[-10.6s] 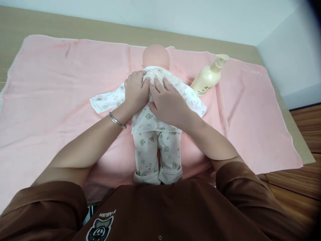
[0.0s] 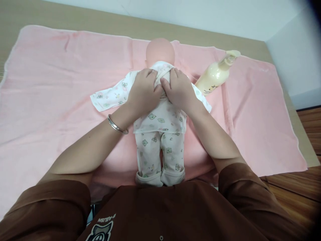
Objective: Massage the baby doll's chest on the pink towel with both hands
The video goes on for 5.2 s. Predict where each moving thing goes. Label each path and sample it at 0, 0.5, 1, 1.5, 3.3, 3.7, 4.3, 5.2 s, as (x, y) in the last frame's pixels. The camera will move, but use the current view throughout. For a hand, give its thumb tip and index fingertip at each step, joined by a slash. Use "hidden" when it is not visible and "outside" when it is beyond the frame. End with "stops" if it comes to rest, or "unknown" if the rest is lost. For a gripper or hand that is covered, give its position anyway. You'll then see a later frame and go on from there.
left hand: (163, 81)/(160, 83) (155, 78)/(154, 77) (153, 79)/(152, 75) (161, 77)/(154, 77) (162, 78)/(160, 79) (159, 79)/(157, 72) (156, 79)/(152, 72) (159, 80)/(160, 77)
right hand: (163, 78)/(169, 73) (162, 78)/(167, 82) (160, 76)/(168, 78) (160, 76)/(168, 77) (161, 82)/(168, 73) (162, 76)/(167, 80) (160, 78)/(169, 80) (160, 85)/(157, 74)

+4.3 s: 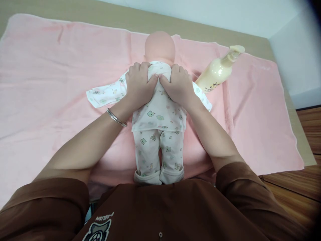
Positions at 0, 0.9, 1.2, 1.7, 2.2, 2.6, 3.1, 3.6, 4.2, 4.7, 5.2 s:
left hand: (156, 75)/(151, 68) (159, 77)/(159, 73) (158, 79)/(160, 75) (164, 84)/(162, 76) (159, 71)/(154, 78) (158, 78)/(159, 81) (156, 72)/(153, 69) (154, 77)/(153, 72) (157, 73)/(149, 74) (151, 74)/(150, 73) (154, 73)/(152, 72)
right hand: (160, 75)/(169, 76) (160, 82)/(157, 70) (161, 78)/(169, 66) (166, 71)/(167, 72) (161, 83)/(159, 77) (164, 76)/(166, 71) (161, 76)/(166, 78) (159, 75)/(167, 75) (162, 79)/(164, 73) (164, 78)/(161, 58) (163, 80)/(160, 61)

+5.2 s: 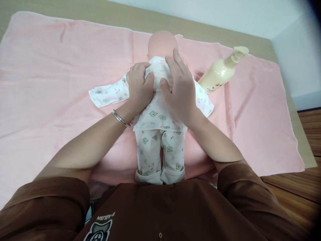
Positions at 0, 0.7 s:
left hand: (157, 73)/(155, 72) (150, 66)/(150, 65)
right hand: (166, 80)/(163, 61) (158, 103)/(158, 82)

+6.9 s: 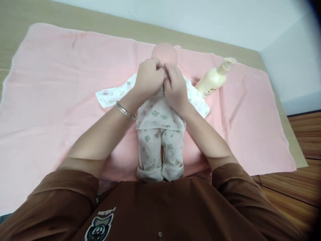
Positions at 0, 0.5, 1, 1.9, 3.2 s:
right hand: (168, 78)/(161, 66) (164, 90)/(168, 75) (162, 88)/(166, 73) (166, 84)/(166, 71) (160, 90)/(166, 76)

